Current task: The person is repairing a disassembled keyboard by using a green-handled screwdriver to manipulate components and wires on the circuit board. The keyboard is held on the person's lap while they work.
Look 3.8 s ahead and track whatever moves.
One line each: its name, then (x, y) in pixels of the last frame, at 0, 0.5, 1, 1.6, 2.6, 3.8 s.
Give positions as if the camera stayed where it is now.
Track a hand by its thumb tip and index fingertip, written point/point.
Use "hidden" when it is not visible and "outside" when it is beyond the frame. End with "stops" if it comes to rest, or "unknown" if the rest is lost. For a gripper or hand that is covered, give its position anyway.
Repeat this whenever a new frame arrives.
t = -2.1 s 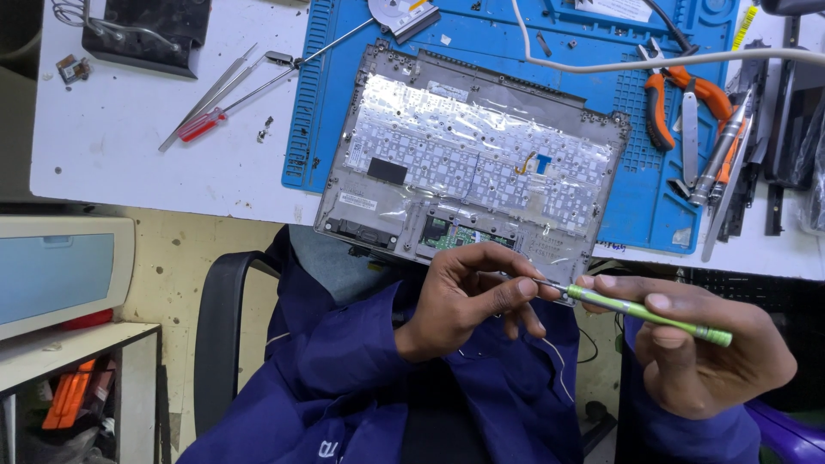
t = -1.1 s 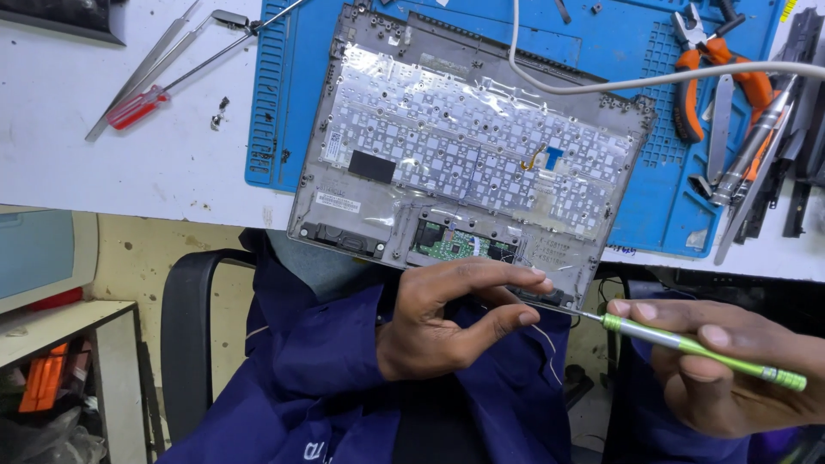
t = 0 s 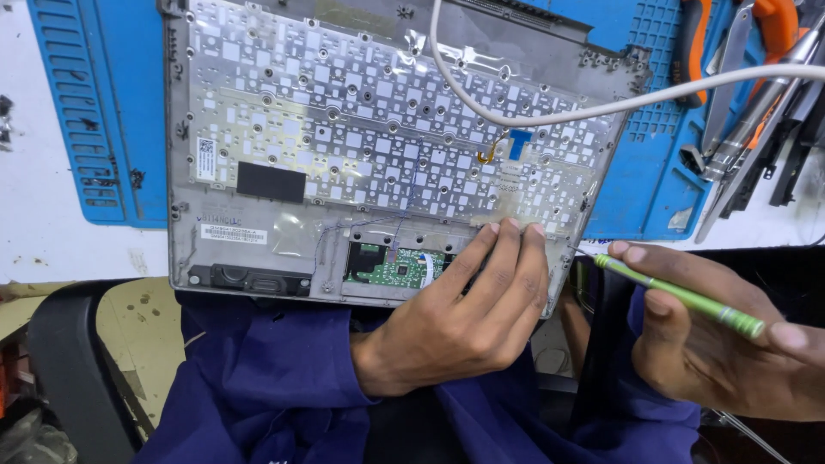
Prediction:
green-handled screwdriver: (670, 290) (642, 281) (630, 279) (611, 277) stops
gray laptop keyboard chassis: (393, 144) (382, 146) (361, 154) (341, 160) (331, 162) (329, 166)
left hand: (540, 288)/(541, 246) (532, 281)/(535, 246) (524, 289)/(533, 242) (515, 284)/(529, 239) stops
right hand: (658, 286)/(640, 250) (638, 294)/(606, 245) (623, 269)/(589, 265) (626, 300)/(669, 289) (623, 295)/(699, 280) (616, 256)/(677, 283)

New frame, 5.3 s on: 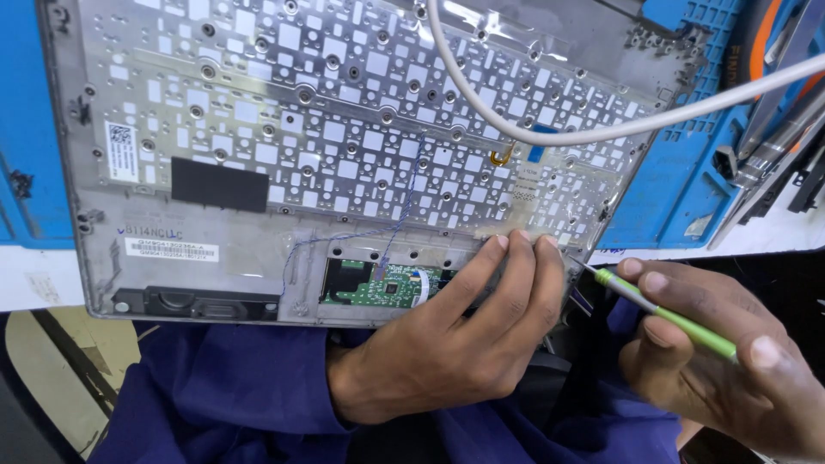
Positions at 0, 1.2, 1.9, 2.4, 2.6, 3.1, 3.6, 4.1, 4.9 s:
green-handled screwdriver: (657, 309) (642, 326) (632, 283) (626, 302) (629, 296) (613, 296) (661, 301) (734, 340) outside
gray laptop keyboard chassis: (361, 144) (351, 151) (361, 139) (351, 144) (357, 136) (353, 144) (387, 167) (454, 213) (486, 212)
left hand: (550, 294)/(553, 248) (538, 294)/(551, 248) (533, 316)/(556, 242) (531, 315)/(552, 238) (529, 310)/(558, 241) (527, 316)/(554, 244) (547, 321)/(568, 253) (568, 344)/(591, 319) (544, 434)/(558, 397)
right hand: (665, 321)/(775, 347) (648, 334)/(712, 331) (639, 307)/(690, 294) (581, 293)/(654, 295) (593, 317)/(692, 297) (609, 331)/(665, 317) (682, 321)/(742, 305) (739, 337)/(803, 343) unknown

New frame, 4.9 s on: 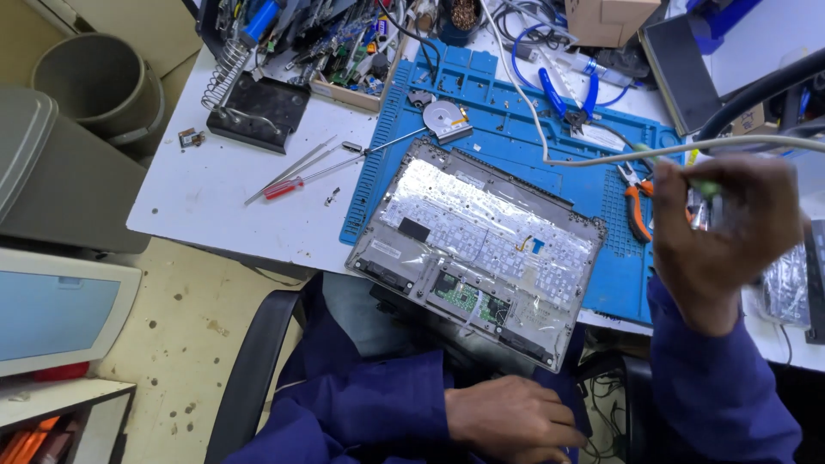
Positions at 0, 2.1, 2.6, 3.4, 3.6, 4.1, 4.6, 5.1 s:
green-handled screwdriver: (696, 183) (589, 161) (583, 156) (565, 78) (561, 62) (560, 39) (609, 39) (675, 164)
right hand: (667, 159)/(692, 169) (603, 155)/(606, 159) (596, 152)/(601, 153) (577, 70)/(575, 76) (570, 52)/(568, 60) (576, 29)/(567, 32) (638, 28)/(630, 36) (702, 156)/(691, 158)

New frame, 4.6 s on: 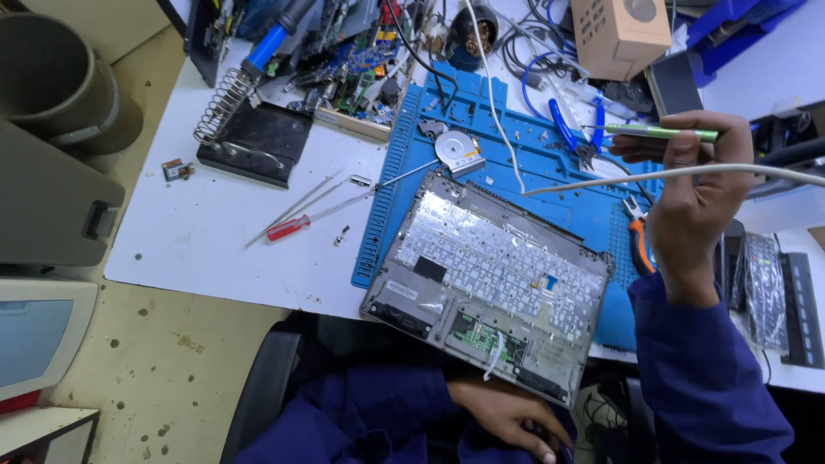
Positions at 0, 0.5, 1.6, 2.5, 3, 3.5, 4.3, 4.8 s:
green-handled screwdriver: (655, 131) (706, 259) (641, 255) (619, 240) (625, 241) (628, 241) stops
left hand: (550, 462)/(576, 459) outside (566, 354)/(566, 293) (559, 244)/(561, 204) (562, 245)/(565, 204) (565, 245)/(567, 204) (564, 245)/(571, 209) (566, 245)/(577, 206)
right hand: (689, 131)/(675, 130) (739, 261)/(720, 253) (658, 267)/(651, 254) (631, 251)/(624, 234) (638, 251)/(631, 236) (641, 251)/(634, 237) stops

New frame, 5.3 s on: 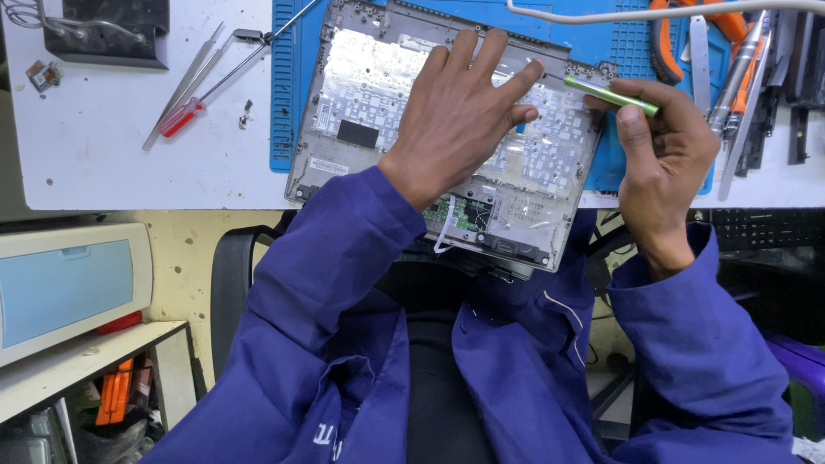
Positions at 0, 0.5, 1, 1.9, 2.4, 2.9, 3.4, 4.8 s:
green-handled screwdriver: (606, 94) (616, 99) (620, 93) (625, 95) (633, 96) (640, 163) (586, 242) (576, 259)
left hand: (533, 112)/(533, 61) (533, 124)/(543, 66) (533, 120)/(545, 68) (533, 117)/(542, 68) (530, 114)/(541, 56) (503, 205)/(500, 165) (491, 247)/(485, 228) (486, 242)/(485, 234)
right hand: (625, 102)/(616, 85) (632, 105)/(625, 88) (636, 103)/(629, 85) (642, 104)/(632, 87) (654, 104)/(642, 88) (675, 171)/(650, 154) (627, 256)/(605, 228) (608, 276)/(597, 244)

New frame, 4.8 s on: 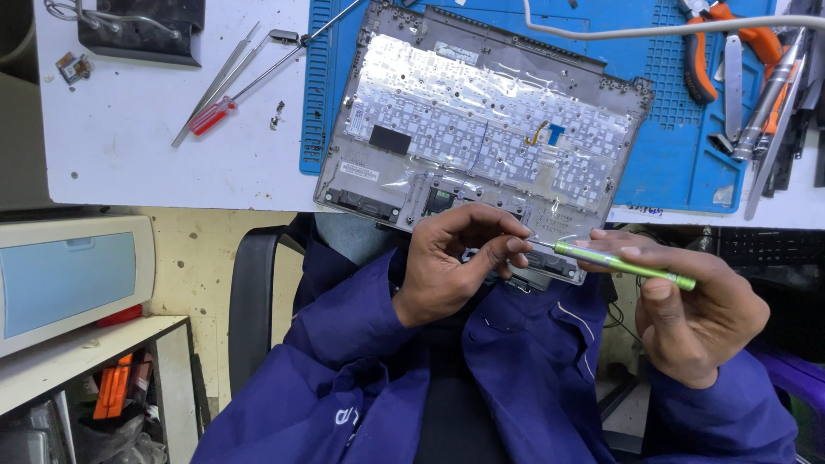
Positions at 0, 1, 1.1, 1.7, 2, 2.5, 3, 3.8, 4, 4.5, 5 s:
green-handled screwdriver: (615, 263) (613, 287) (611, 287) (660, 278) (715, 233) (692, 205) (650, 186) (653, 206) (651, 206) (619, 180) (631, 176)
gray laptop keyboard chassis: (480, 144) (480, 144) (480, 144) (480, 144) (480, 144) (451, 168) (433, 187) stops
left hand: (524, 243)/(522, 235) (526, 258)/(526, 254) (524, 259)/(524, 255) (512, 253)/(511, 232) (571, 315)/(566, 235) (557, 239)/(571, 209) (556, 241)/(561, 225) stops
right hand: (650, 281)/(636, 249) (596, 298)/(612, 272) (592, 292)/(603, 271) (635, 277)/(662, 260) (700, 240)/(720, 221) (681, 213)/(712, 202) (640, 186)/(712, 158) (634, 198)/(632, 183) (632, 202)/(630, 181) (610, 203)/(652, 169) (641, 196)/(669, 147)

